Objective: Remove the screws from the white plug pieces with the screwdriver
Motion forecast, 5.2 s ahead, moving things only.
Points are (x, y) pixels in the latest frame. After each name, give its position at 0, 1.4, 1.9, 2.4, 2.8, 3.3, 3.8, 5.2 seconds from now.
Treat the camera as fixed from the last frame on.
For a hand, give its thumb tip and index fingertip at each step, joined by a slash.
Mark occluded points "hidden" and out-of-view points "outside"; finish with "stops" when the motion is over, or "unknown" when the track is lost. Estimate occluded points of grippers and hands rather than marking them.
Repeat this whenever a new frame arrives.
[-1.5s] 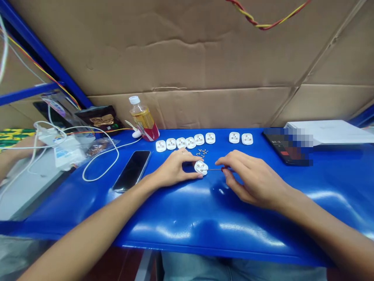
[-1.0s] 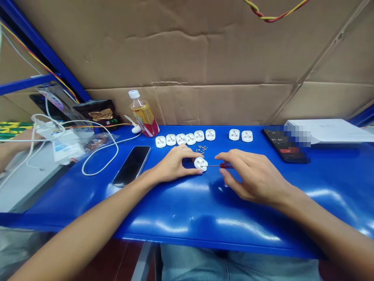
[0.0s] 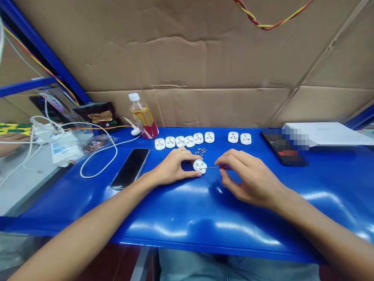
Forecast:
red-handled screwdriver: (221, 166) (219, 170) (221, 156) (222, 154) (227, 153) (227, 183) (231, 182) (226, 163)
white plug piece: (200, 166) (200, 167) (200, 166) (202, 166) (201, 167) (211, 142) (222, 135) (220, 136)
left hand: (203, 176)/(204, 161) (203, 176)/(204, 162) (204, 172)/(205, 152) (206, 165)/(211, 154) (206, 158)/(201, 147) (216, 141)/(213, 143) (226, 133)/(224, 133) unknown
right hand: (222, 169)/(217, 166) (220, 170)/(218, 170) (223, 157)/(220, 152) (222, 156)/(220, 153) (231, 151)/(227, 150) (233, 172)/(223, 175) (234, 174)/(222, 174) (229, 165)/(225, 165)

